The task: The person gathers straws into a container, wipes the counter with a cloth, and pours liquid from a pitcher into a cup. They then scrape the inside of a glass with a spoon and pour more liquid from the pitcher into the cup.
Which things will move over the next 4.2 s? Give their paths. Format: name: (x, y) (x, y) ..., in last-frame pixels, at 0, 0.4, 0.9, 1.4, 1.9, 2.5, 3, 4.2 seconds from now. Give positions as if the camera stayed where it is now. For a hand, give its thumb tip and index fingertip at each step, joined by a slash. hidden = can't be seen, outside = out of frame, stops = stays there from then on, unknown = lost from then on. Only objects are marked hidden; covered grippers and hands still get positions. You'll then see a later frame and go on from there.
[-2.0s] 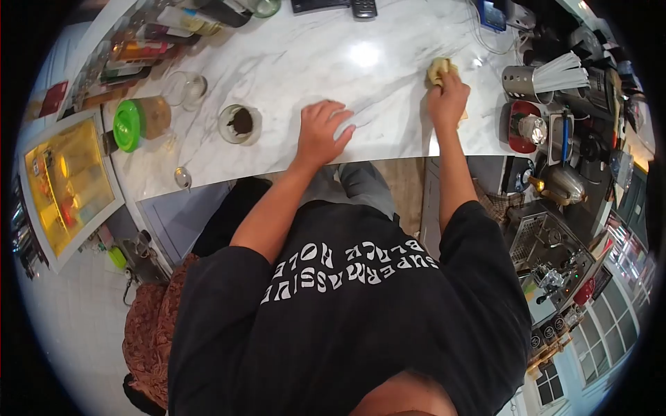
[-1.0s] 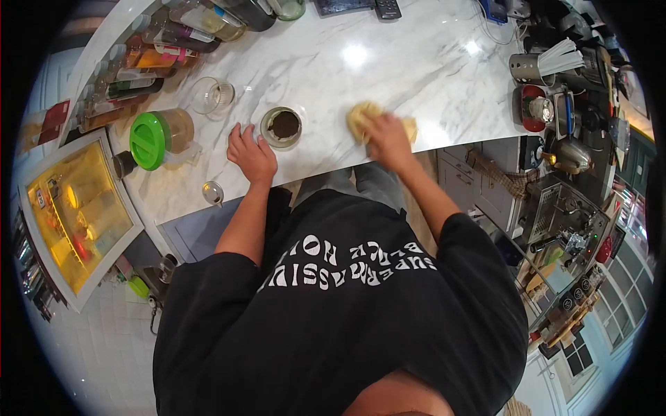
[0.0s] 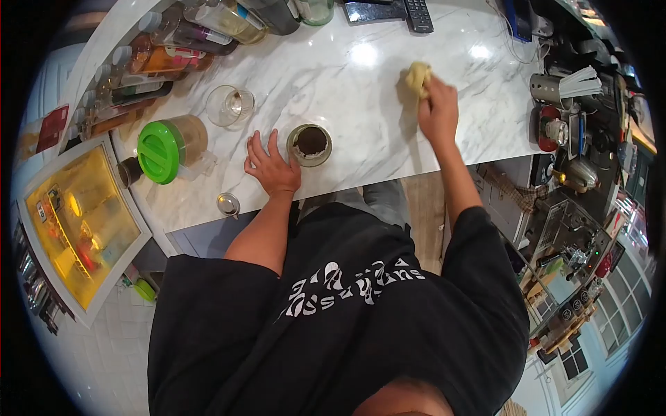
yellow cloth: (419, 80) (396, 35) (328, 54) (349, 85) (321, 61) (386, 131) (376, 101) (388, 157)
right hand: (425, 98)/(422, 78) (395, 47)/(392, 33) (341, 62)/(328, 53) (361, 93)/(341, 86) (331, 72)/(308, 65) (399, 145)/(386, 129) (381, 113)/(367, 101) (387, 176)/(379, 164)

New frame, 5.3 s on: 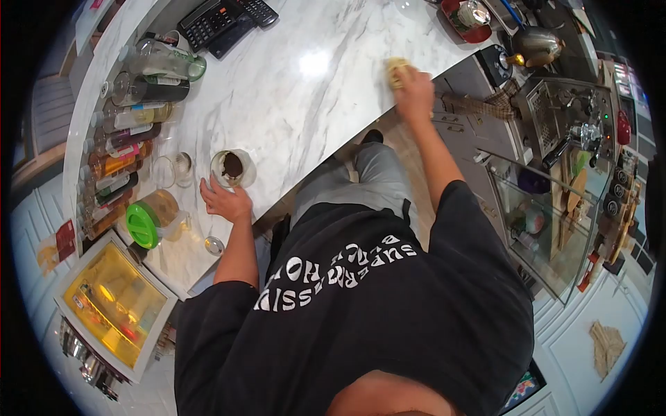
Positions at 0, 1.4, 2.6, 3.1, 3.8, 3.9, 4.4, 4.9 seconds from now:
yellow cloth: (396, 73) (345, 57) (337, 12) outside outside (305, 13) outside (320, 13)
left hand: (231, 179)/(211, 173) (320, 108)/(300, 91) stops
right hand: (399, 85)/(395, 71) (352, 68)/(336, 58) (341, 22)/(331, 14) outside outside (314, 18)/(304, 15) outside (327, 14)/(320, 6)

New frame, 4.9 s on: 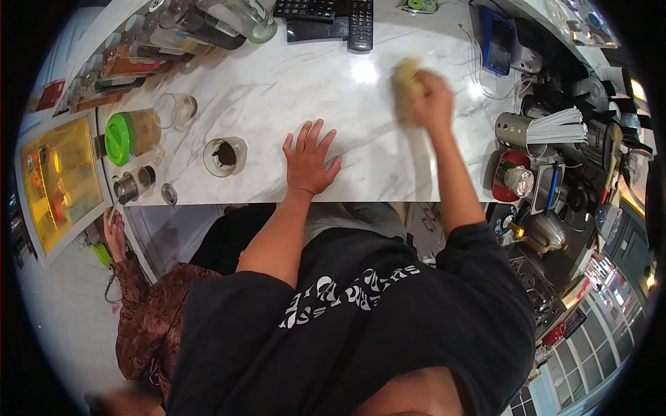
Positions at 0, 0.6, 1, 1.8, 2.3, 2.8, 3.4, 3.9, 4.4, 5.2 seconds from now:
yellow cloth: (408, 81) (381, 108) (448, 88) (272, 110) (288, 125) (283, 130) (286, 128) (329, 82) (240, 121) (239, 146)
glass with dark coffee grounds: (224, 156) (224, 156) (224, 156) (224, 156) (224, 156) (225, 137) (227, 75) (223, 69) stops
left hand: (337, 159)/(333, 133) (337, 158)/(334, 133) (337, 158)/(333, 133) (235, 210)/(235, 202) (233, 178)/(206, 142) (240, 152)/(218, 125) (248, 90)/(220, 67) (240, 107)/(209, 88) (191, 175)/(178, 164) (196, 160)/(184, 147)
right hand: (413, 88)/(414, 74) (383, 126)/(382, 105) (430, 104)/(445, 80) (286, 134)/(271, 108) (292, 153)/(286, 118) (285, 154)/(279, 123) (289, 155)/(280, 122) (325, 99)/(334, 66) (253, 133)/(239, 121) (245, 157)/(240, 141)

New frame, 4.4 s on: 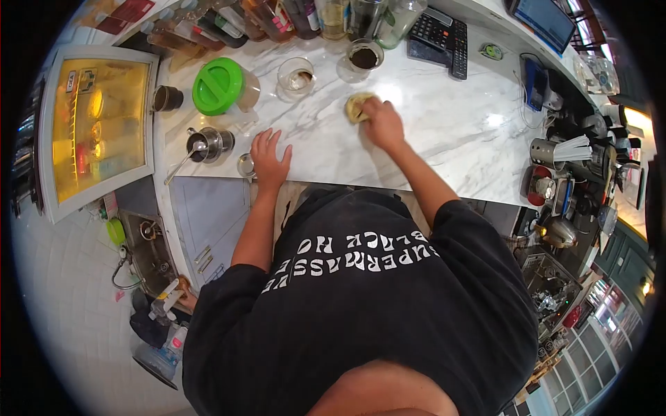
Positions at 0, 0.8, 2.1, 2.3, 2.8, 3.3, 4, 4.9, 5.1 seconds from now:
yellow cloth: (360, 107) (352, 129) (372, 96) (329, 131) (320, 118) (339, 99) (320, 119) (339, 147) (392, 141)
left hand: (289, 148)/(279, 132) (299, 134)/(288, 118) (299, 135)/(289, 119) unknown
right hand: (370, 120)/(359, 107) (357, 140)/(353, 125) (374, 107)/(375, 93) (338, 141)/(330, 128) (327, 132)/(321, 114) (340, 111)/(343, 94) (322, 136)/(319, 116) (341, 164)/(339, 150) (393, 152)/(398, 141)

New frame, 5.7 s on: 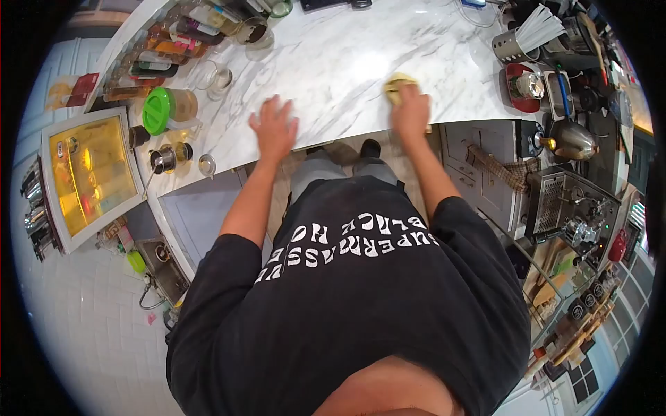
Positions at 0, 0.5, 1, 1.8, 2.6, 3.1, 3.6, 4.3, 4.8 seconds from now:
yellow cloth: (400, 89) (473, 89) (354, 115) (334, 110) (238, 109) (211, 155) (219, 126) (218, 146) (219, 124)
left hand: (294, 120)/(286, 101) (321, 115)/(312, 94) (320, 115)/(311, 93) (300, 141)/(284, 128) (179, 186)/(168, 183) (182, 172)/(175, 168) stops
right hand: (401, 103)/(400, 86) (466, 97)/(474, 83) (363, 135)/(350, 114) (347, 121)/(334, 103) (249, 119)/(239, 103) (226, 162)/(213, 151) (233, 138)/(220, 123) (233, 153)/(219, 142) (234, 139)/(220, 119)

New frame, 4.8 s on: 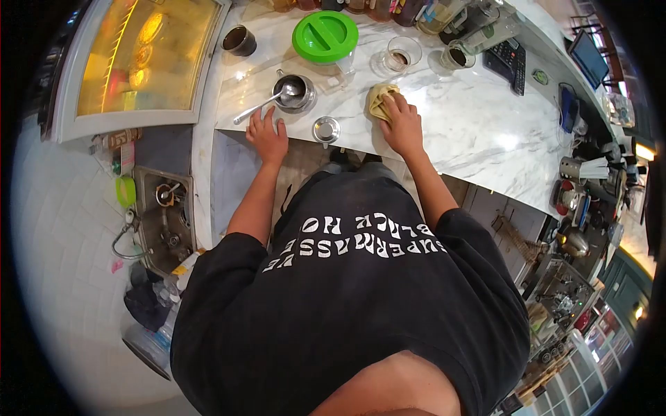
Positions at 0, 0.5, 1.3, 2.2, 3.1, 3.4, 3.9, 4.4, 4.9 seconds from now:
yellow cloth: (382, 102) (389, 107) (385, 108) (424, 112) (440, 131) stops
steel coffee pot with spoon in it: (293, 93) (293, 93) (293, 93) (293, 93) (296, 92) (298, 93) (320, 94) (356, 102) (398, 106)
left hand: (281, 120)/(272, 108) (299, 147)/(290, 135) (291, 145)/(290, 135) (373, 146)/(374, 136) (267, 99)/(272, 93) (277, 99)/(283, 93) (301, 98)/(305, 91) (337, 104)/(341, 97) (380, 112)/(378, 100)
right hand: (383, 125)/(385, 98) (384, 131)/(385, 117) (347, 131)/(349, 121) (417, 133)/(425, 112) (309, 116)/(317, 78) (301, 117)/(312, 79) (323, 115)/(336, 82) (353, 123)/(371, 94) (398, 127)/(413, 98)

